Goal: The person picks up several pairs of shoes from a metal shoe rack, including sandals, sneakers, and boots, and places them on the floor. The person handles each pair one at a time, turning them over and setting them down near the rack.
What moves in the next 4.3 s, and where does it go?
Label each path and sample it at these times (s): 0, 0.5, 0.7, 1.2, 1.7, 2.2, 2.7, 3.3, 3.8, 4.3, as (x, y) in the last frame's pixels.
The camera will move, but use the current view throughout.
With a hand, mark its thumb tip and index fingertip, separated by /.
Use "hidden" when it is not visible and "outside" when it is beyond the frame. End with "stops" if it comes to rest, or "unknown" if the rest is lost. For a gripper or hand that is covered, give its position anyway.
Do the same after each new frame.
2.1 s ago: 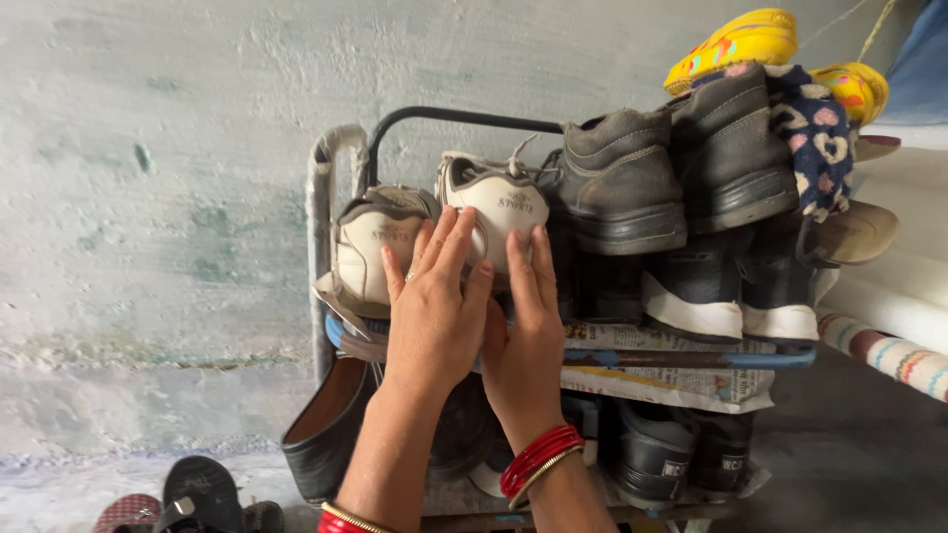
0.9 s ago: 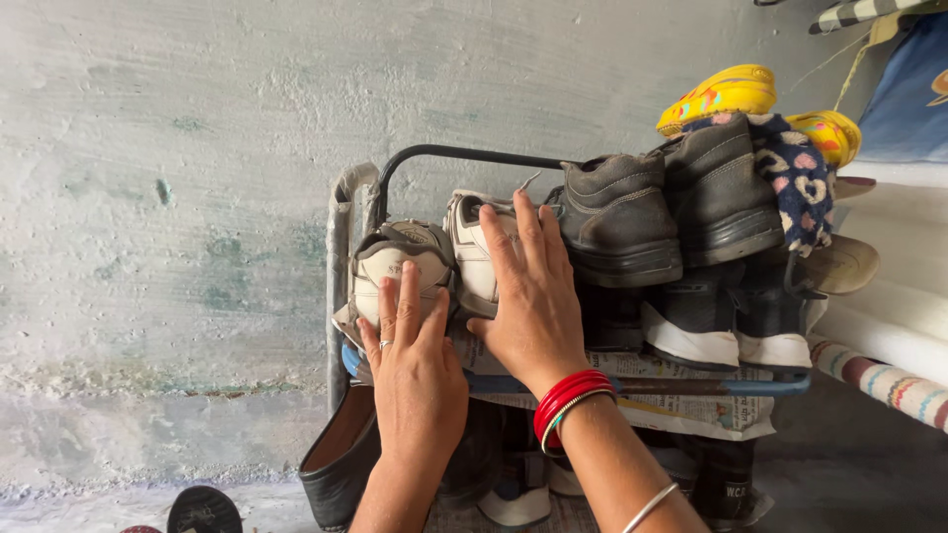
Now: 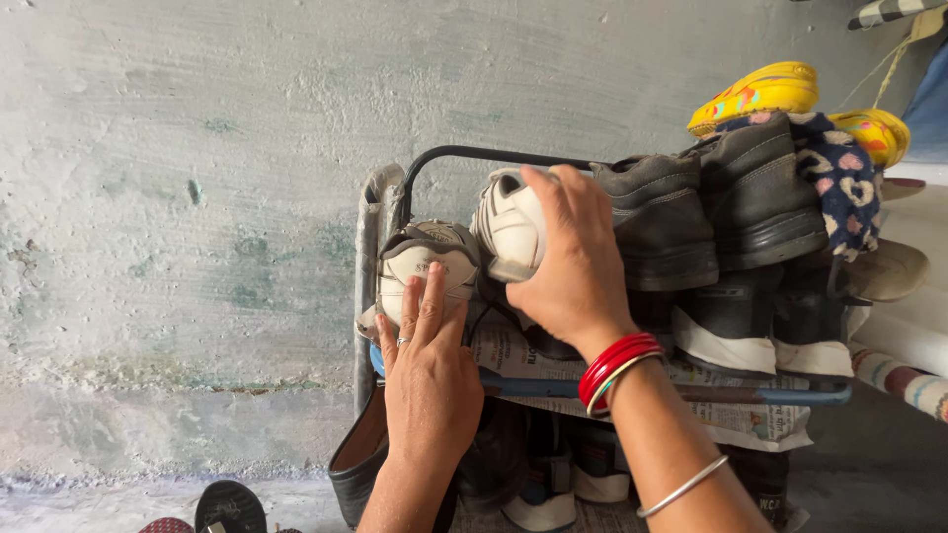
white sports sneaker: (521, 225) (522, 260) (523, 282) (521, 280) (515, 293) (505, 314) (495, 341) (337, 330) (185, 396) (169, 481)
left hand: (457, 354)/(459, 309) (448, 352)/(455, 312) (449, 351)/(456, 313) (441, 328)/(441, 284) (440, 334)/(445, 292) (449, 330)/(445, 292) (438, 331)/(441, 295) (268, 270)/(372, 261) (105, 350)/(210, 351) (102, 461)/(175, 462)
right hand: (513, 273)/(527, 170) (506, 318)/(529, 222) (497, 355)/(519, 262) (472, 314)/(603, 244) (492, 343)/(576, 280) (467, 360)/(576, 295) (458, 419)/(545, 377) (340, 444)/(420, 398) (185, 516)/(252, 432) outside/(213, 488)

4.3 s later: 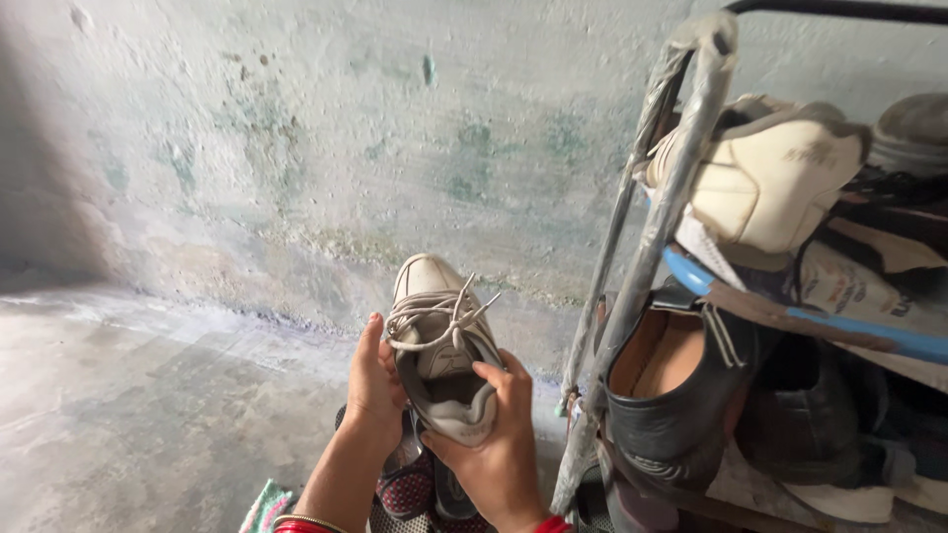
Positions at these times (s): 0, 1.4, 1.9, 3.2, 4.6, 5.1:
white sports sneaker: (444, 346) (446, 432) (474, 457) stops
white sports sneaker: (767, 175) (767, 175) (767, 175) (754, 168) (821, 229) (837, 199)
left hand: (376, 316)/(424, 331) (457, 366)/(446, 355) (548, 255)/(550, 226) (788, 205)/(764, 187) (761, 180)/(762, 169) (773, 167)/(761, 152)
right hand: (425, 436)/(478, 363) (448, 439)/(476, 384) (515, 337)/(536, 260) (725, 204)/(885, 96) (806, 253)/outside (788, 251)/outside

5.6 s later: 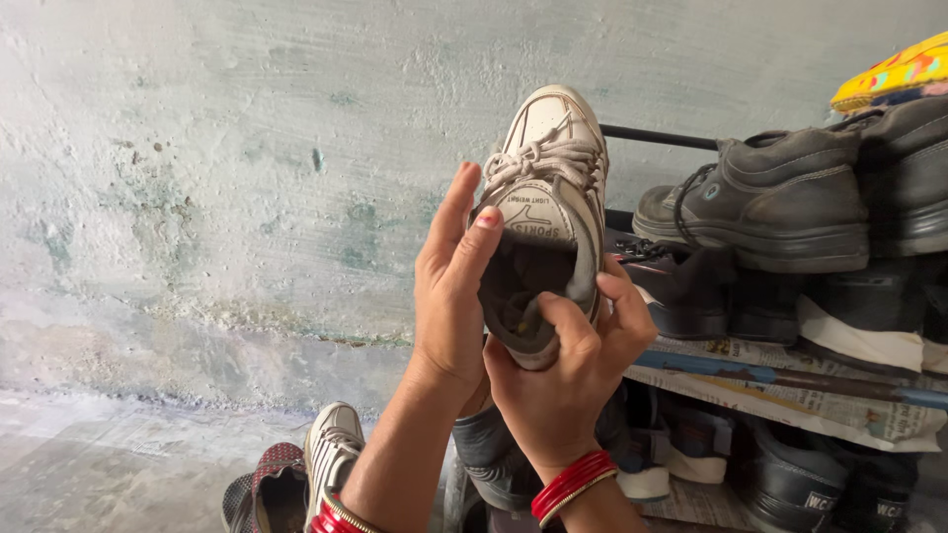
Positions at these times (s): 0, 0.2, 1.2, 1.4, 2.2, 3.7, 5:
white sports sneaker: (542, 225) (538, 224) (365, 309) (350, 343) (287, 443) (281, 462) (283, 456)
left hand: (487, 214)/(474, 167) (472, 209)/(462, 161) (298, 284)/(314, 265) (282, 320)/(299, 306) (252, 418)/(265, 413) (275, 438)/(255, 432) (308, 475)/(264, 431)
right hand: (499, 319)/(550, 293) (486, 310)/(541, 298) (358, 389)/(393, 343) (341, 416)/(378, 364) (262, 511)/(285, 445) outside/(312, 464) outside/(304, 480)

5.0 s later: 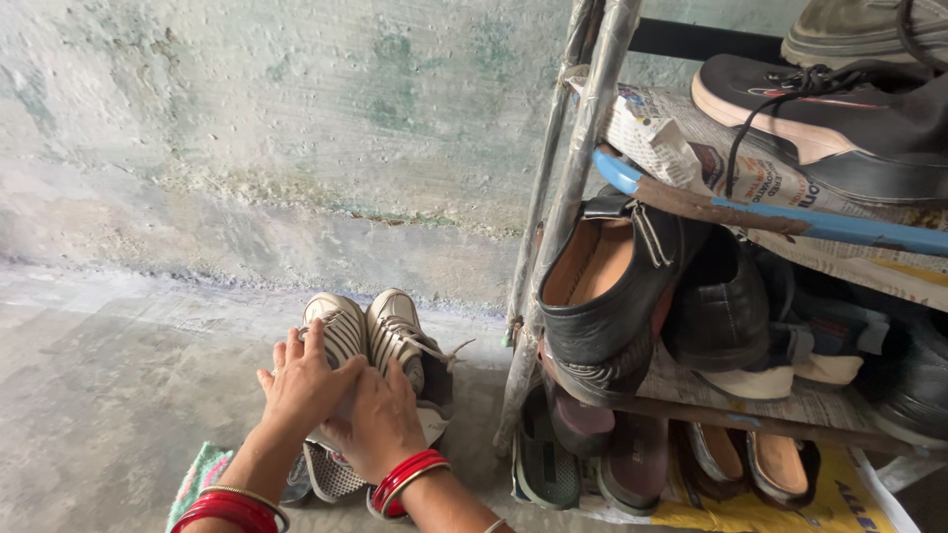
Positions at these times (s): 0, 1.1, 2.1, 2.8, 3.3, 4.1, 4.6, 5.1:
white sports sneaker: (404, 348) (400, 348) (478, 351) stops
white sports sneaker: (335, 343) (329, 380) (333, 352) stops
black sneaker with pink sole: (829, 130) (829, 130) (829, 130) (829, 130) (829, 130) (845, 113) (800, 108) (794, 101)
left hand: (361, 363)/(309, 318) (362, 317)/(323, 301) (525, 132)/(527, 120) (783, 118)/(753, 90) (843, 163)/(778, 101) (762, 102)/(712, 93) (766, 114)/(719, 96) (770, 91)/(719, 95)
right hand: (324, 425)/(360, 368) (346, 369)/(366, 322) (521, 201)/(550, 125) (780, 186)/(822, 116) (884, 208)/outside (819, 193)/outside (765, 191)/(846, 136) (740, 141)/(862, 106)

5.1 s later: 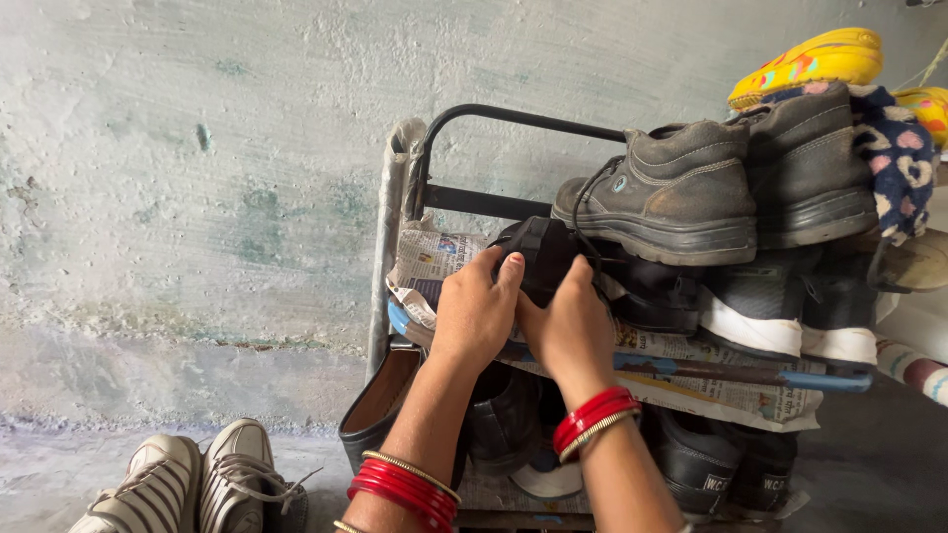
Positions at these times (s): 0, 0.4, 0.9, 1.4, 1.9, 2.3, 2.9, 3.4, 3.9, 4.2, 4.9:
black sneaker with pink sole: (539, 258) (539, 259) (551, 255) (550, 260) (553, 276) (561, 274) (538, 262) (528, 273) (540, 284) (539, 293) (507, 308)
left hand: (514, 254)/(496, 249) (509, 253)/(503, 259) (507, 249)/(506, 262) (510, 248)/(507, 256) (505, 249)/(503, 256) (498, 245)/(489, 236) (456, 232)/(453, 209) (450, 247)/(439, 218) (464, 257)/(460, 242) (449, 254)/(449, 261) (391, 258)/(379, 311)
right hand: (506, 285)/(588, 259) (488, 272)/(600, 225) (514, 284)/(617, 237) (497, 275)/(616, 233) (514, 301)/(626, 242) (547, 277)/(609, 249) (552, 295)/(604, 256) (534, 317)/(591, 287) (581, 335)/(619, 281) (609, 349)/(623, 290) (599, 366)/(598, 294)

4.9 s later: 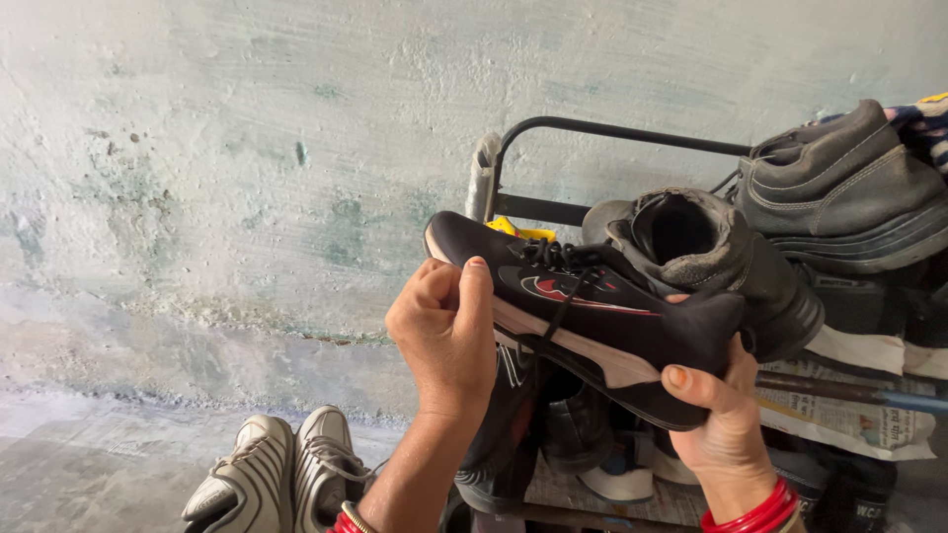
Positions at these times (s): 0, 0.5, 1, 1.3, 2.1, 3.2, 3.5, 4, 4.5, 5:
black sneaker with pink sole: (584, 312) (582, 322) (533, 333) (501, 332) (387, 360) (226, 441) (131, 498) outside outside hidden
left hand: (475, 262)/(463, 310) (456, 270)/(447, 321) (395, 277)/(394, 331) (363, 274)/(362, 327) (274, 311)/(275, 356) (188, 403)/(182, 400) (92, 451)/(101, 446) (90, 510)/(120, 524) (157, 508)/(171, 525) (207, 395)/(224, 387)
right hand: (677, 374)/(674, 302) (677, 381)/(674, 317) (612, 386)/(618, 334) (570, 387)/(584, 336) (427, 401)/(456, 362) (201, 487)/(249, 442) outside/(157, 501) outside outside (183, 508)/(192, 465)

